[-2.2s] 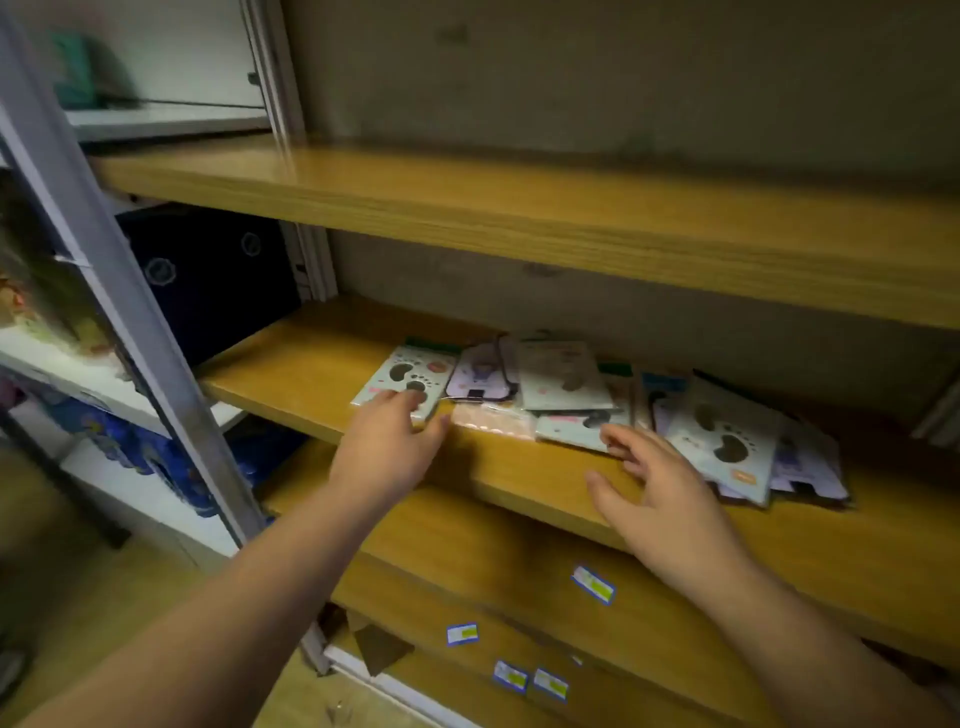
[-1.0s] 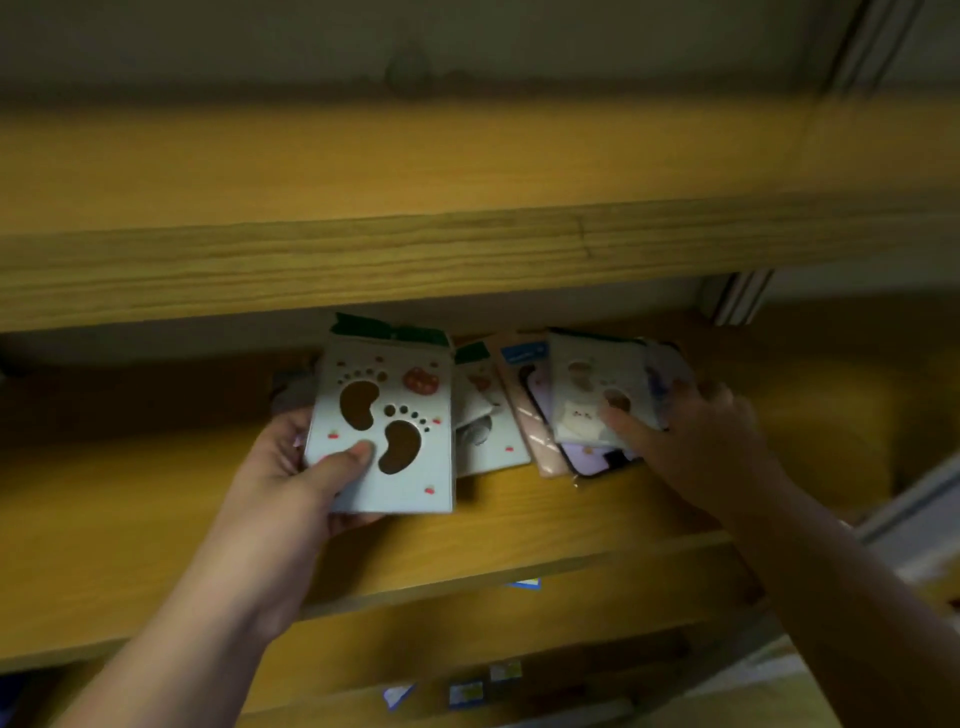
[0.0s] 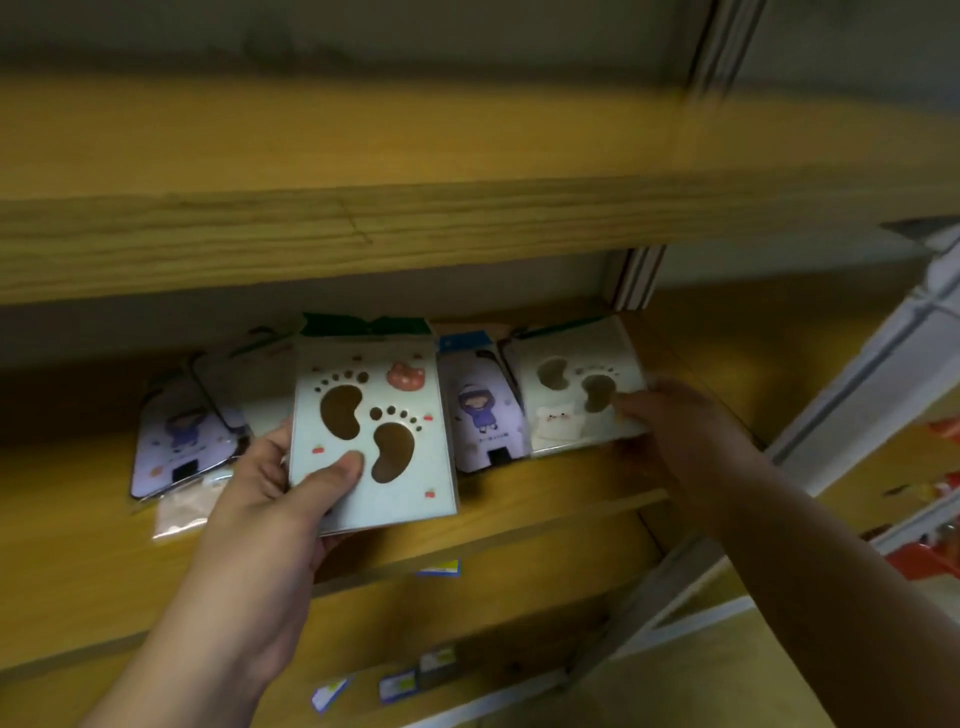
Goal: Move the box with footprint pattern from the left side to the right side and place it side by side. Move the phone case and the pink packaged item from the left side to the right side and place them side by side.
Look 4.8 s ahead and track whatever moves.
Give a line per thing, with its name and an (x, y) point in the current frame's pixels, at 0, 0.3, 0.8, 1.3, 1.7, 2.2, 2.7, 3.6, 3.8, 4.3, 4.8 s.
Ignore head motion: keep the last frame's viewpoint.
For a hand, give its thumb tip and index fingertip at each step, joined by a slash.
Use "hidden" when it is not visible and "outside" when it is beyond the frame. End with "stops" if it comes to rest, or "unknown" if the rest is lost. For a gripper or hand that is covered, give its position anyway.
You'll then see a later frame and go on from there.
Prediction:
footprint box with red bear and cherries: (370, 426) (540, 520) outside outside outside outside hidden hidden hidden hidden hidden
footprint box with white bear: (578, 384) (720, 406) outside outside outside outside (956, 322) (939, 332) stops
left hand: (355, 460)/(345, 417) (501, 549)/(487, 495) outside outside outside outside/(918, 317) outside/(959, 332) outside outside outside (752, 687)/(652, 621)
right hand: (609, 400)/(606, 391) (772, 475)/(753, 427) outside outside outside outside outside outside outside outside (818, 572)/(756, 494)

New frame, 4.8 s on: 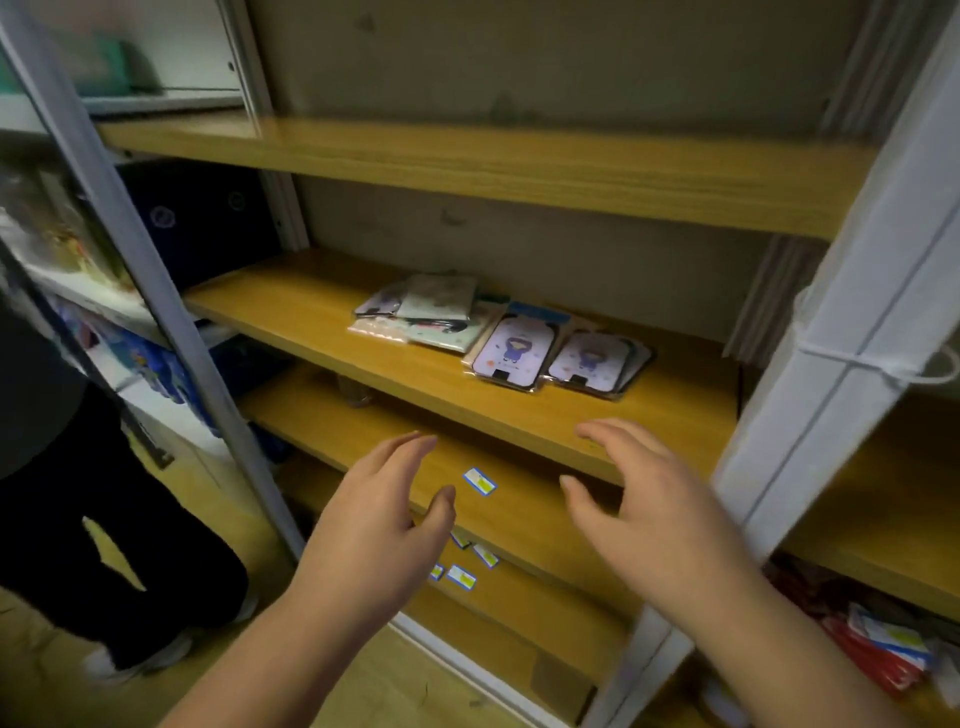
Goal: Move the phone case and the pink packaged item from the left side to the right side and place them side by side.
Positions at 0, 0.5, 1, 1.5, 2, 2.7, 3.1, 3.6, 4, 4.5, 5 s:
purple cartoon phone case with blue header: (516, 348) (516, 348) (500, 344) (433, 329) (435, 330) (487, 363) (669, 560) outside outside outside outside
pink quilted package: hidden hidden (555, 365) (555, 365) (545, 365) (627, 432) (951, 718) outside hidden outside outside
left hand: (456, 474)/(437, 412) (500, 355)/(481, 334) (494, 355)/(479, 331) (424, 335)/(420, 327) (421, 336)/(422, 329) (464, 361)/(478, 355) (646, 586)/(662, 573) outside outside outside outside
right hand: (561, 476)/(563, 413) (525, 380)/(535, 346) (522, 370)/(543, 338) (498, 352)/(548, 356) (497, 343)/(527, 349) (641, 428)/(621, 417) outside unknown

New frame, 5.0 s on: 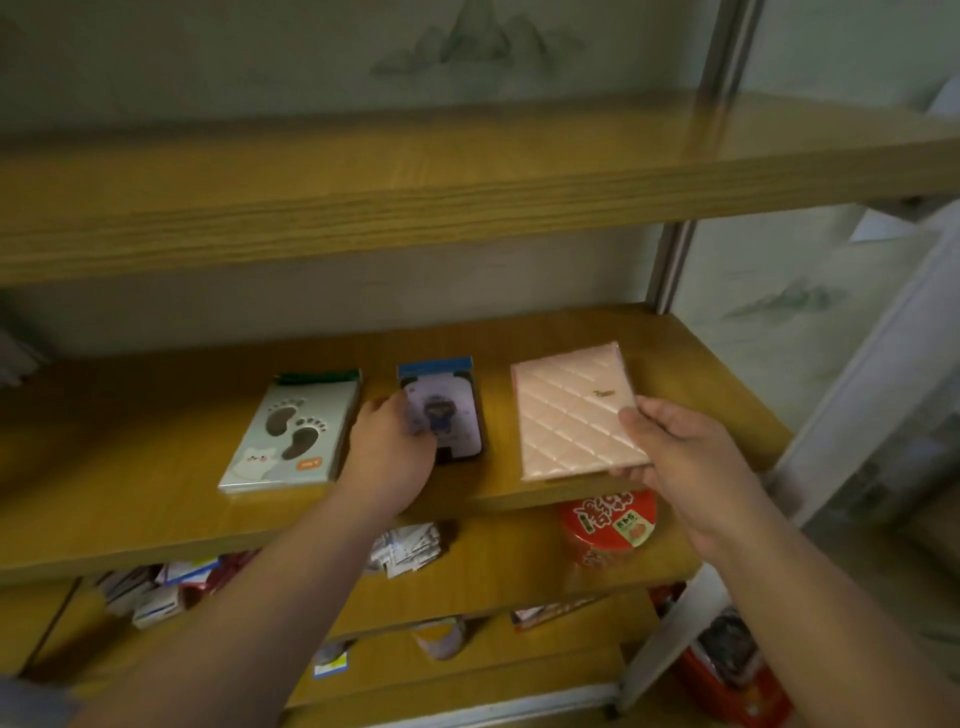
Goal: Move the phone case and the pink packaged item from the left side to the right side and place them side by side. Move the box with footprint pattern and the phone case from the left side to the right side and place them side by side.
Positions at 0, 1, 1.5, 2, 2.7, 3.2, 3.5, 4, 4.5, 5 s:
pink quilted package: (576, 411) (553, 404) (582, 403) stops
left hand: (420, 418)/(427, 405) (404, 450)/(375, 396) (138, 548)/(87, 479) outside outside outside outside outside outside outside
right hand: (624, 411)/(615, 397) (542, 408)/(537, 365) (290, 497)/(293, 428) outside outside outside outside outside outside outside

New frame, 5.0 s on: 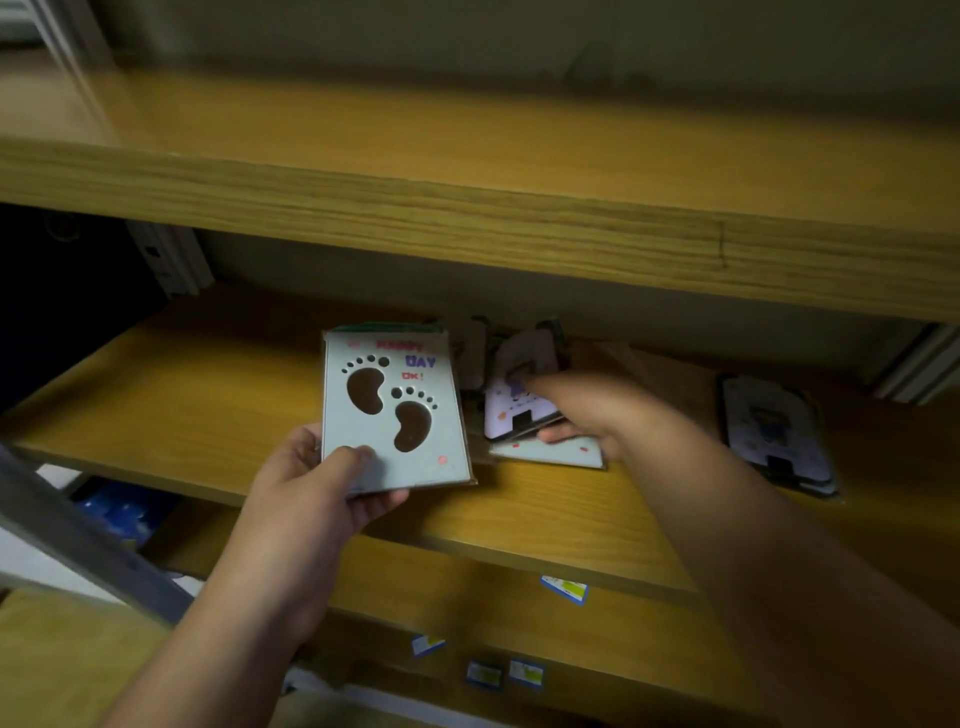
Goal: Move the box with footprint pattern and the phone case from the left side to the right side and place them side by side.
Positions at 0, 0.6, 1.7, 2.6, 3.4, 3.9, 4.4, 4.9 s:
footprint box with HAPPY DAY text: (396, 408) (568, 448) outside outside outside outside stops
purple cartoon phone case: (523, 384) (823, 461) hidden outside outside outside outside hidden
left hand: (371, 448)/(368, 422) (553, 482)/(552, 443) outside outside outside outside outside outside
right hand: (518, 377)/(525, 381) (872, 461)/(840, 468) unknown

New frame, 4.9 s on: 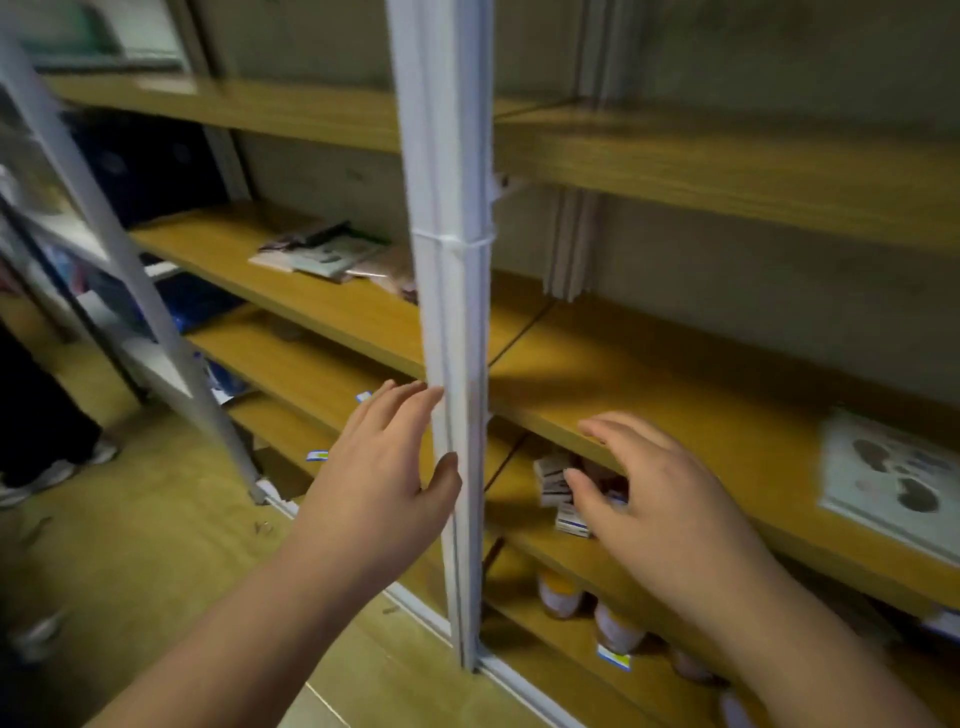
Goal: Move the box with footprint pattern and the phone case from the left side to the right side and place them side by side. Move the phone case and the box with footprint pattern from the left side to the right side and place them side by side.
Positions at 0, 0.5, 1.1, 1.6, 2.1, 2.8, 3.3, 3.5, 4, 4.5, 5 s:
purple cartoon phone case: (312, 234) (312, 234) (312, 234) (312, 234) (316, 227) (269, 223) (277, 225) (278, 223) (277, 255) (314, 355) (616, 470)
footprint box with BEAR text: (339, 254) (339, 254) (339, 254) (339, 254) (339, 254) (336, 248) (335, 252) (340, 251) (345, 283) (360, 396) (763, 580)
left hand: (459, 451)/(443, 375) (244, 378)/(241, 323) (264, 266)/(262, 240) (284, 232)/(287, 226) (318, 229)/(312, 226) (260, 221)/(269, 218) (272, 229)/(277, 219) (272, 230)/(278, 218) (271, 262)/(284, 250) (301, 364)/(332, 350) (596, 474)/(618, 453)
right hand: (566, 467)/(570, 412) (305, 384)/(321, 338) (297, 274)/(312, 248) (306, 254)/(327, 237) (297, 251)/(323, 233) (314, 247)/(364, 265) (338, 258)/(340, 261) (339, 259)/(350, 261) (356, 309)/(352, 304) (379, 430)/(413, 428) (848, 704)/(787, 649)

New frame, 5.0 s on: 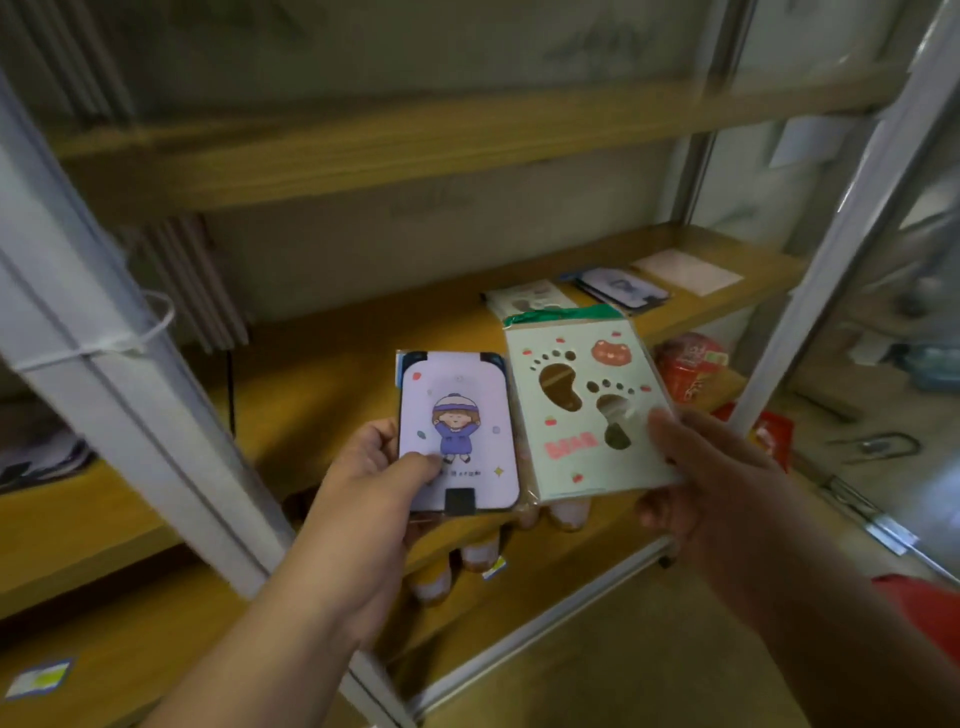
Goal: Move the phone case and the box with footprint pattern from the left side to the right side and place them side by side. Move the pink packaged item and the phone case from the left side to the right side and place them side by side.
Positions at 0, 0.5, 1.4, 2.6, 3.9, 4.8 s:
purple cartoon phone case: (458, 431) (480, 307) (615, 260) (650, 251) hidden hidden
footprint box with BEAR text: (591, 404) (571, 303) (587, 269) (587, 269) hidden hidden
left hand: (443, 450)/(440, 421) (468, 323)/(461, 304) (602, 274)/(590, 261) (583, 312)/(537, 288) outside outside
right hand: (656, 422)/(618, 428) (601, 302)/(588, 311) (682, 266)/(670, 251) (629, 287)/(606, 270) outside outside

